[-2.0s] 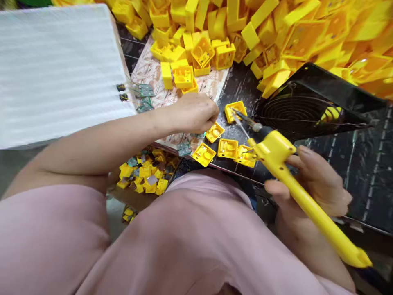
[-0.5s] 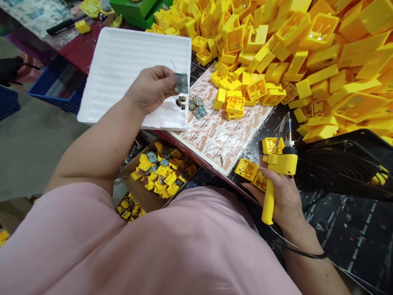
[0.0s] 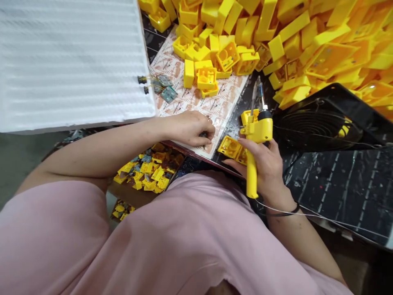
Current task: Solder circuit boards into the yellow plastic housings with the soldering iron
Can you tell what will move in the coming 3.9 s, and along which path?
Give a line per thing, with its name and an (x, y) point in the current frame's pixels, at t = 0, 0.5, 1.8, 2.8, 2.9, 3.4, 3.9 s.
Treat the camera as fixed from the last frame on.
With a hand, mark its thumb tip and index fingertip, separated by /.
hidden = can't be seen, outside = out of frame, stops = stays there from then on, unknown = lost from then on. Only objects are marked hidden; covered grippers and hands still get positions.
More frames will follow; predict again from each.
yellow soldering iron: (255, 138) (317, 187) (285, 195) (303, 198) (304, 198) (305, 195) (312, 194)
yellow plastic housing: (243, 156) (256, 156) stops
left hand: (206, 140)/(205, 142) (216, 134)/(216, 137) (223, 138)/(219, 141) (223, 137)/(219, 139) (223, 138)/(219, 139) (214, 114)/(204, 116) (222, 129)/(219, 130)
right hand: (231, 153)/(236, 141) (295, 174)/(323, 153) (257, 178)/(271, 185) (272, 177)/(285, 185) (272, 178)/(284, 184) (273, 175)/(295, 164) (289, 198)/(318, 168)

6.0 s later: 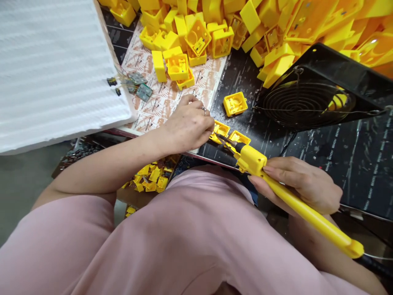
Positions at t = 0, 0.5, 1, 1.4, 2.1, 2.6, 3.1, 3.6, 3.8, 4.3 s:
yellow soldering iron: (273, 184) (299, 189) (288, 167) (281, 154) (268, 133) (259, 126) (223, 116) (237, 121) (252, 124) (257, 132)
yellow plastic housing: (219, 131) (219, 131) (218, 132) (174, 158) hidden hidden hidden hidden hidden hidden
yellow plastic housing: (235, 103) (235, 103) (235, 103) (235, 103) (210, 140) (214, 138) stops
yellow plastic housing: (239, 140) (239, 140) (239, 140) (239, 140) (238, 140) (224, 141) (211, 143) (223, 144) (231, 145) (235, 145)
small green circuit board: (193, 136) (193, 136) (193, 136) (154, 153) hidden hidden hidden hidden hidden hidden
small green circuit board: (144, 92) (144, 92) (144, 92) (144, 92) (144, 92) (142, 87) (162, 112) (183, 139) (186, 138) (192, 137)
left hand: (209, 128)/(205, 134) (211, 128)/(206, 135) (218, 133)/(221, 114) (175, 165)/(187, 151) (207, 144)/(224, 122) (150, 93)/(154, 82) (117, 17)/(139, 22) (180, 122)/(194, 123) (178, 113)/(177, 111) (199, 136)/(184, 125)
right hand: (248, 173)/(260, 171) (261, 178)/(267, 178) unknown

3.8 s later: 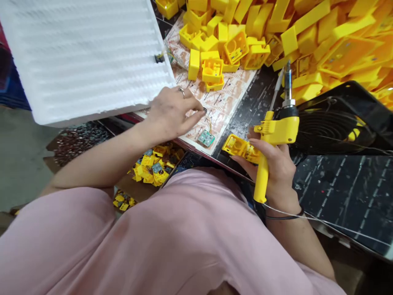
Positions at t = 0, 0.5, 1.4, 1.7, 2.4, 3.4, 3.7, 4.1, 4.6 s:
yellow soldering iron: (274, 138) (278, 147) (263, 137) (261, 136) (291, 196) (280, 197) (283, 198) (300, 203) (302, 196)
left hand: (204, 113)/(200, 111) (215, 138)/(201, 125) (210, 127)/(205, 133) (209, 128)/(208, 130) (223, 132)/(220, 135) stops
right hand: (241, 152)/(248, 141) (244, 158)/(256, 148) (232, 153)/(242, 140) (232, 153)/(238, 138) (267, 183)/(290, 172) (255, 181)/(268, 188) (257, 180)/(271, 188) (274, 183)/(286, 191) (273, 180)/(315, 166)

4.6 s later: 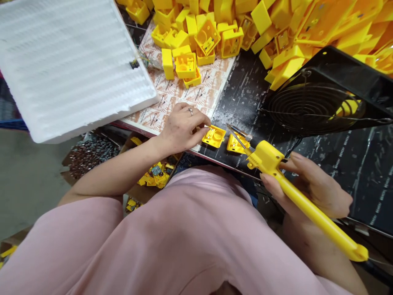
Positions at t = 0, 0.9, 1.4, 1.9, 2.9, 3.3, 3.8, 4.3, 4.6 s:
yellow soldering iron: (286, 183) (271, 193) (291, 186) (280, 147) (258, 130) (258, 129) (259, 131) (232, 93) (214, 95)
yellow plastic housing: (238, 143) (238, 143) (238, 143) (238, 143) (228, 142) (231, 139) (230, 143) hidden hidden
yellow plastic housing: (185, 66) (185, 66) (185, 66) (185, 66) (204, 83) (207, 127) (206, 111) (206, 111) (202, 118)
small green circuit board: hidden hidden hidden hidden hidden hidden hidden outside (117, 22)
left hand: (206, 127)/(205, 128) (202, 132)/(201, 135) (203, 135)/(201, 137) (198, 134)/(202, 125) (194, 96)/(194, 98) (211, 137)/(203, 116) (165, 69)/(167, 70) outside/(114, 19) (131, 34)/(138, 58)
right hand: (259, 169)/(291, 149) (244, 181)/(253, 183) (261, 182)/(279, 173) (254, 156)/(252, 144) (228, 152)/(234, 134) (231, 151)/(237, 132) (228, 152)/(236, 131) (203, 127)/(211, 103) (202, 126)/(198, 106)

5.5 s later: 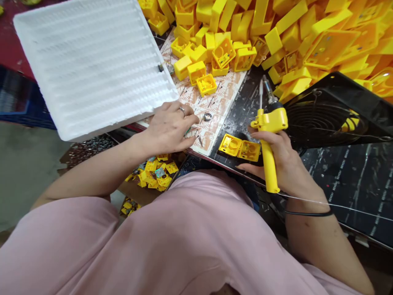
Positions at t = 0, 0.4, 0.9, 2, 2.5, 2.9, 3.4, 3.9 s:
yellow soldering iron: (268, 133) (264, 140) (317, 180) (284, 197) (284, 198) (292, 201) (293, 190) (294, 191)
yellow plastic housing: (249, 151) (242, 149) (241, 159) stops
small green circuit board: (190, 132) hidden hidden hidden hidden hidden (200, 146) hidden
left hand: (193, 134)/(194, 124) (190, 123)/(189, 125) (207, 131)/(210, 128) (213, 140)/(212, 143) (213, 139)/(212, 141) (214, 140)/(211, 143) (211, 148)/(210, 142) (214, 131)/(216, 135)
right hand: (239, 162)/(246, 137) (239, 160)/(246, 141) (296, 169)/(325, 140) (255, 184)/(267, 187) (255, 184)/(264, 189) (266, 188)/(270, 191) (266, 174)/(284, 159) (268, 176)/(286, 165)

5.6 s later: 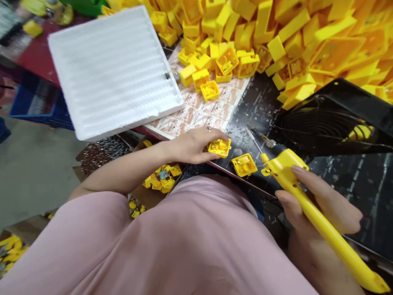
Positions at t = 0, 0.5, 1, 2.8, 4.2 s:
yellow soldering iron: (301, 193) (286, 189) (261, 153) (305, 210) (314, 216)
yellow plastic housing: (244, 165) (244, 165) (244, 163) (238, 151) (239, 151)
left hand: (215, 153)/(223, 142) (185, 75)/(177, 73) (189, 59)/(197, 72) (232, 140)/(230, 140) (232, 141)/(230, 142)
right hand: (270, 183)/(303, 170) (263, 180)/(281, 161) (236, 173)/(243, 150) (280, 191)/(306, 179) (290, 196)/(293, 202)

